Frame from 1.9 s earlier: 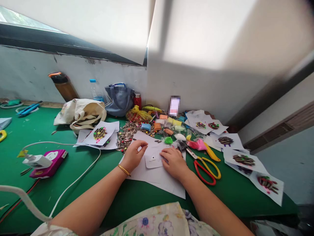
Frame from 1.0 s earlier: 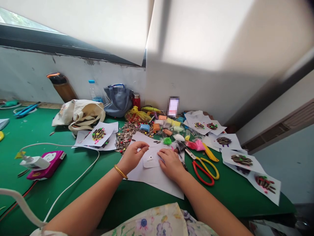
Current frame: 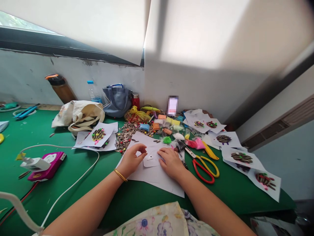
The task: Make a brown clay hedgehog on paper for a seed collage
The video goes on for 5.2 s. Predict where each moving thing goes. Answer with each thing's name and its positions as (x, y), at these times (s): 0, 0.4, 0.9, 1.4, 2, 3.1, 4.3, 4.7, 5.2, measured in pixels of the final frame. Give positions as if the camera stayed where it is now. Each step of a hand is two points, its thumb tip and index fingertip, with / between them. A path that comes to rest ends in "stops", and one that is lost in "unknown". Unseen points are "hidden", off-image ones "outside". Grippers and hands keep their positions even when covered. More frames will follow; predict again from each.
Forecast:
left hand: (146, 153)/(146, 149) (145, 153)/(146, 153) (146, 157)/(147, 159) (146, 157)/(148, 159) (147, 158)/(147, 159) (141, 158)/(148, 159) (143, 157)/(150, 155) (144, 160)/(152, 158) (148, 166)/(150, 149)

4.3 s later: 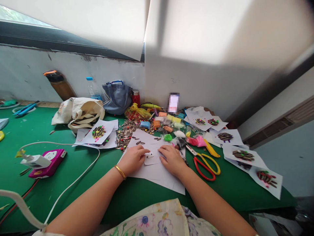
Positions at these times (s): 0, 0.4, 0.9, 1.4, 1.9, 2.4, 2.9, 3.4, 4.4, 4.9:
brown clay lump: hidden hidden hidden (182, 141) (182, 141) (182, 142) (176, 145) (155, 156) (160, 154) (161, 153)
left hand: (144, 155)/(151, 152) (145, 157)/(153, 155) (149, 163)/(151, 146) (149, 164)/(151, 146) (148, 164)/(151, 145) (148, 164)/(151, 145) (148, 163)/(151, 146) (157, 161)/(158, 152) (159, 153)/(162, 152) (159, 152)/(162, 150)
right hand: (161, 157)/(158, 151) (161, 157)/(158, 151) (161, 157)/(158, 151) (164, 154)/(161, 150) (183, 142)/(180, 137) (181, 143)/(182, 141) (174, 145)/(174, 146) (157, 158)/(156, 152) (160, 155)/(156, 156) (158, 155)/(156, 156)

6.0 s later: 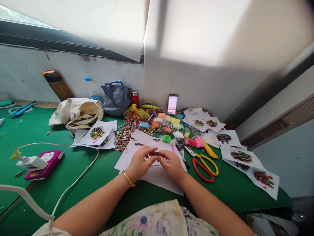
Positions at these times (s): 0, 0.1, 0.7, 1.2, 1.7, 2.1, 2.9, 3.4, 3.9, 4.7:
left hand: (157, 156)/(158, 150) (156, 156)/(158, 154) (156, 156)/(158, 156) stops
right hand: (159, 157)/(155, 158) (158, 159)/(156, 160) (157, 159)/(155, 161) (156, 159)/(153, 159) (157, 159)/(155, 161) (157, 159)/(155, 160) (157, 161)/(158, 166) (155, 161)/(153, 163) (158, 158)/(154, 159) (158, 160)/(156, 161)

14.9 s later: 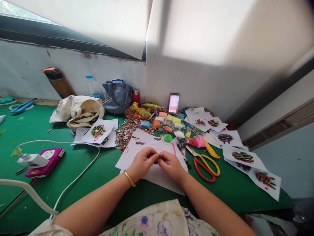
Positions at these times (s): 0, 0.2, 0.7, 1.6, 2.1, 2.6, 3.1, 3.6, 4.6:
right hand: (157, 160)/(155, 161) (159, 158)/(156, 159) (163, 154)/(159, 155) (160, 156)/(159, 156) (161, 155)/(160, 156) (161, 154)/(160, 154) (160, 156)/(160, 155) (162, 152)/(163, 152) (160, 156)/(159, 156)

